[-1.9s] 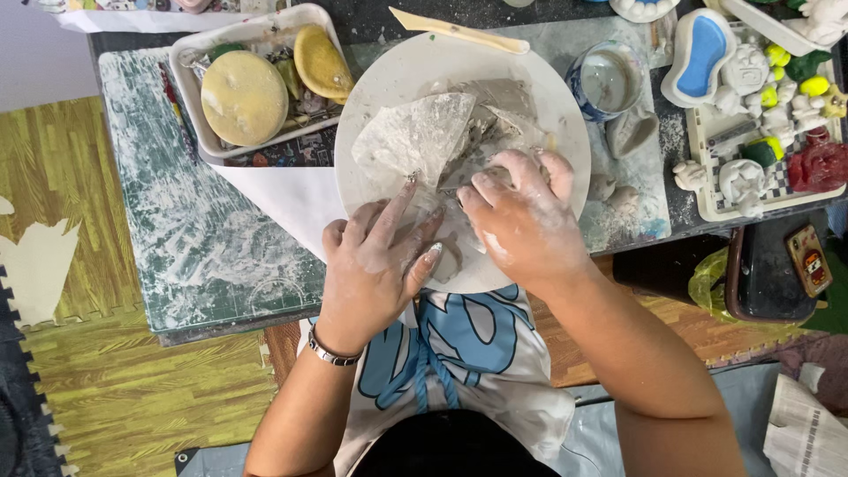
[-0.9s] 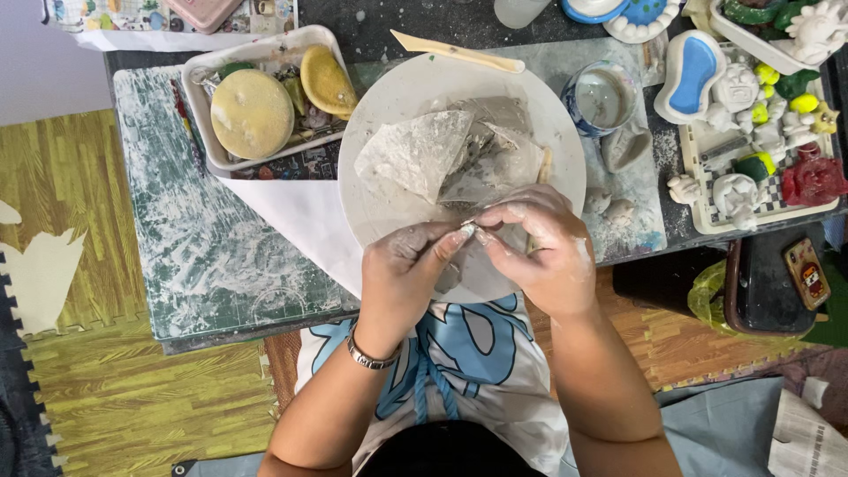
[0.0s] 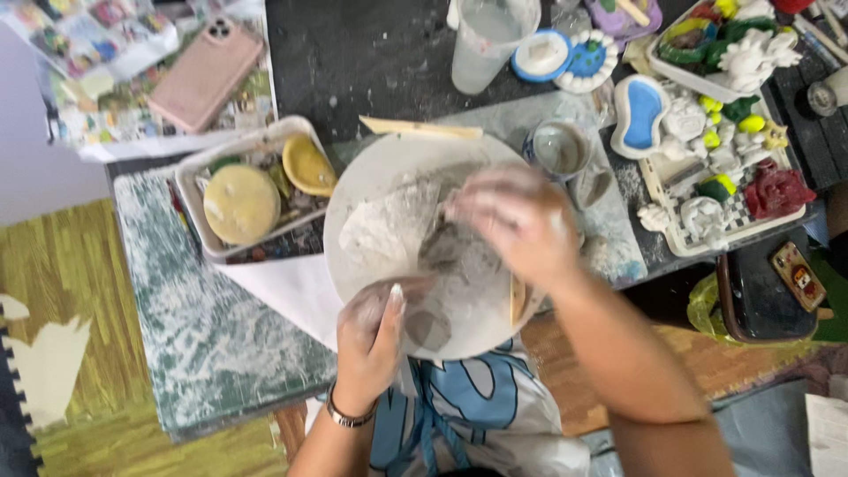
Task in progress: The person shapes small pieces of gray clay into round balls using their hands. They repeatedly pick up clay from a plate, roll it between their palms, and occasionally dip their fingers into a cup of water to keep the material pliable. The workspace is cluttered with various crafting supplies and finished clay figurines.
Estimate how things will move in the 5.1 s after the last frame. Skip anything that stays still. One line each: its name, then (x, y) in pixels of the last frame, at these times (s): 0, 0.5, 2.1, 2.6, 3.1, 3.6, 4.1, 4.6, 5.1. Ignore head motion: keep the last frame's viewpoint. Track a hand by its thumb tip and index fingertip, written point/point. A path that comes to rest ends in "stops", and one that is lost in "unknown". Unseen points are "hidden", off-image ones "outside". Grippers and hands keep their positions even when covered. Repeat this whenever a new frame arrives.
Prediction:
small piece of gray clay: (450, 209) hidden hidden hidden hidden (435, 274) (439, 288) (444, 278) hidden
left hand: (397, 292)/(417, 289) (430, 311)/(433, 300) (419, 306)/(423, 299) (408, 305)/(414, 301) (394, 305)/(409, 303) (430, 289)/(435, 258) (435, 301)/(440, 277) (437, 290)/(440, 281) (462, 304)/(468, 277)
right hand: (462, 218)/(471, 208) (496, 21)/(509, 12) (492, 40)/(493, 29) unknown

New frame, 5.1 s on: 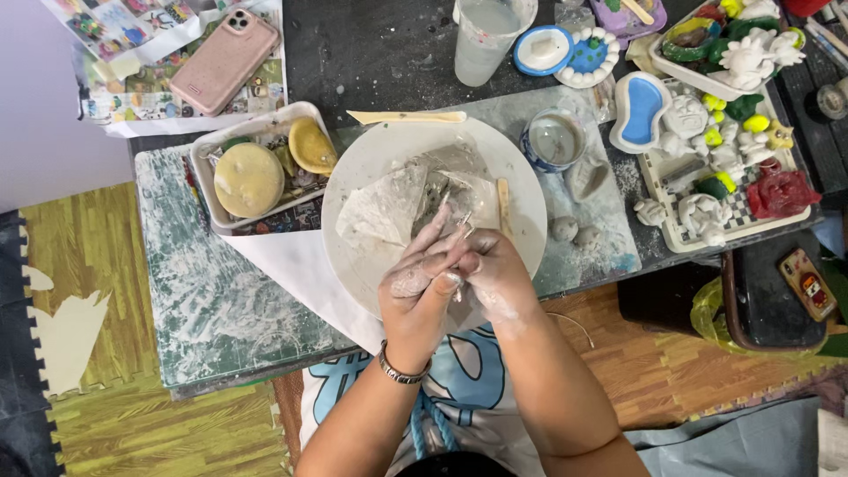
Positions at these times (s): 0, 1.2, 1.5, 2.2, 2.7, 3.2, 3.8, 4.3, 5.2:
small piece of gray clay: hidden hidden hidden (435, 301) (433, 294) (447, 301) (446, 293) (445, 287) (456, 312)
left hand: (457, 275)/(465, 252) (439, 291)/(462, 302) (446, 293)/(461, 277) (406, 272)/(424, 284) (420, 295)/(447, 289) (422, 315)/(454, 281) (394, 284)/(448, 293) (429, 289)/(454, 306) (458, 353)/(462, 344)
right hand: (472, 262)/(457, 262) (466, 293)/(443, 277) (459, 292)/(445, 283) (458, 282)/(457, 251) (436, 298)/(434, 271) (451, 268)/(448, 261) (490, 271)/(495, 253) (454, 307)/(457, 280) (448, 350)/(451, 339)

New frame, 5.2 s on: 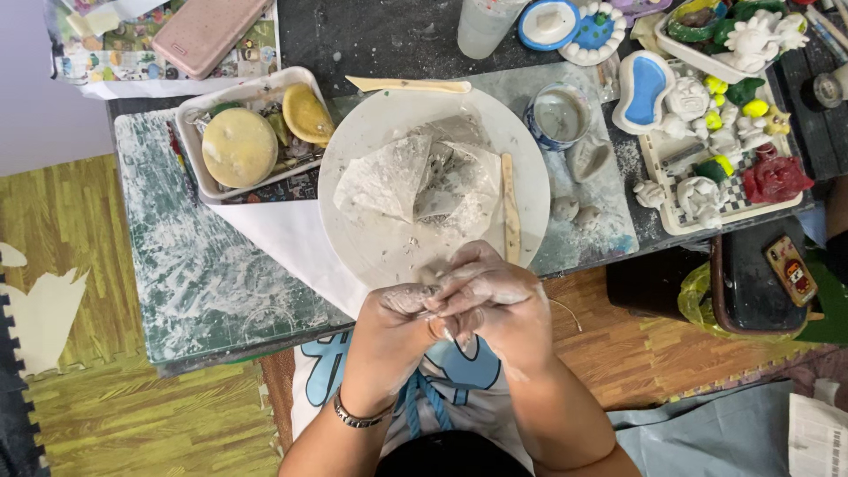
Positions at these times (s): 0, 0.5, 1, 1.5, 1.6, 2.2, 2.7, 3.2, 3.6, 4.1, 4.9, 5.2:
small piece of gray clay: (451, 283) (458, 297) hidden hidden hidden hidden hidden hidden (426, 415) (426, 413) (445, 400) (469, 402)
left hand: (454, 321)/(457, 314) (445, 305)/(462, 292) (381, 322)/(424, 293) (294, 396)/(338, 295) (333, 416)/(355, 297) outside/(423, 341) (503, 395)/(507, 372) (404, 393)/(426, 391) (422, 402)/(429, 391) (425, 394)/(430, 389) (429, 417)/(446, 379) (426, 407)/(459, 382)
right hand: (444, 320)/(446, 309) (482, 302)/(474, 296) (462, 320)/(463, 318) (403, 470)/(367, 375) outside/(385, 363) outside/(446, 418) (581, 315)/(563, 252) (444, 471)/(437, 415) (428, 447)/(426, 419) (423, 434)/(423, 408) (474, 434)/(460, 401) (462, 420)/(481, 403)

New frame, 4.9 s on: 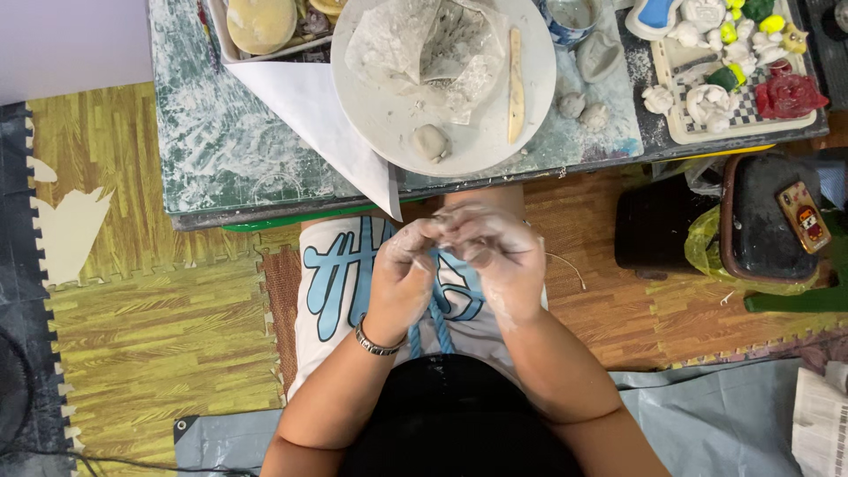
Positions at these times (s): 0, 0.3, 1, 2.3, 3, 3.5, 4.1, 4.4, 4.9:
small piece of gray clay: (444, 238) (466, 239) (445, 241) (448, 249) (445, 247) (445, 247) (444, 239) (461, 184) (484, 108)
left hand: (427, 253)/(446, 236) (425, 244)/(459, 238) (438, 246)/(460, 244) (437, 254)/(452, 252) (435, 253)/(444, 243) (437, 252)/(443, 242) (439, 240)/(441, 233) (416, 225)/(425, 222) (405, 220)/(422, 250)
right hand: (468, 256)/(457, 239) (458, 245)/(477, 225) (454, 248)/(452, 230) (441, 269)/(443, 239) (453, 262)/(440, 224) (455, 258)/(440, 230) (449, 246)/(437, 220) (487, 178)/(485, 163) (488, 124)/(484, 102)

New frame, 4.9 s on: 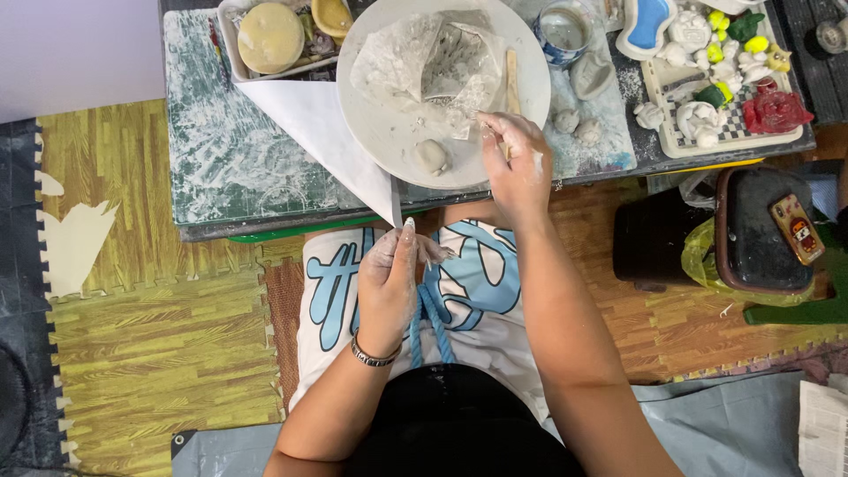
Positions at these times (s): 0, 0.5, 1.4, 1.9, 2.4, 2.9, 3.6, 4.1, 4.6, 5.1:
small piece of gray clay: (482, 122) (478, 133) (480, 137) (482, 132) (482, 90) (458, 146) (421, 237) (425, 246) (429, 250) (443, 264)
left hand: (407, 229)/(424, 258) (406, 228)/(427, 250) (416, 229)/(435, 251) (420, 231)/(440, 249) (424, 235)/(437, 240) (418, 236)/(436, 250) (419, 244)/(433, 244) (426, 254)/(430, 262) (415, 247)/(439, 256) (373, 226)/(434, 216)
right hand: (486, 138)/(482, 117) (483, 140)/(483, 126) (484, 145)/(490, 140) (486, 135)/(497, 131) (483, 97)/(499, 82) (486, 120)/(496, 96) (431, 269)/(426, 230) (437, 282)/(428, 241) (439, 262)/(438, 238) (440, 273)/(447, 254)

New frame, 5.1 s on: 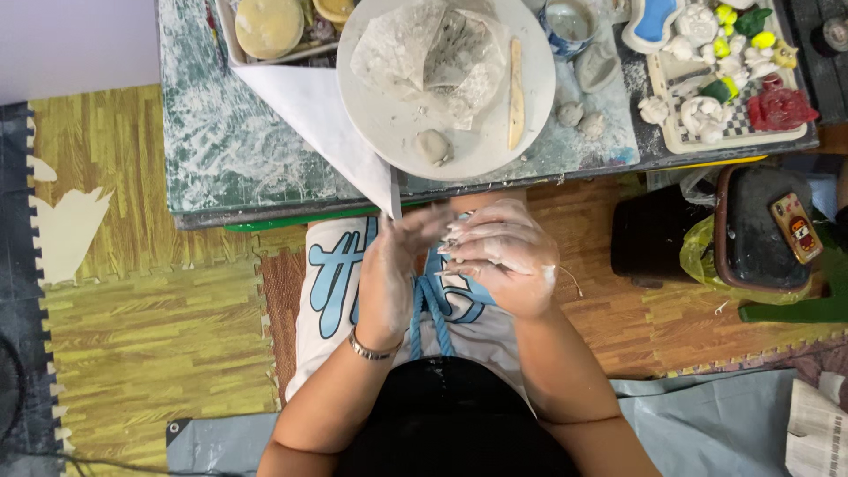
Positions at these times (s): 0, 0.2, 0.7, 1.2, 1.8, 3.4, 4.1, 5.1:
small piece of gray clay: (447, 258) hidden hidden hidden hidden hidden (449, 159) (453, 172)
left hand: (376, 217)/(438, 208) (331, 214)/(406, 162) (280, 225)/(341, 147) (314, 232)/(382, 160) (439, 198)/(403, 143) (417, 192)/(394, 140) (433, 212)/(406, 157) (437, 220)/(415, 167)
right hand: (444, 267)/(452, 248) (422, 281)/(414, 255) (411, 322)/(392, 275) (405, 298)/(400, 270) outside outside (453, 157)/(453, 152) (450, 170)/(462, 161)

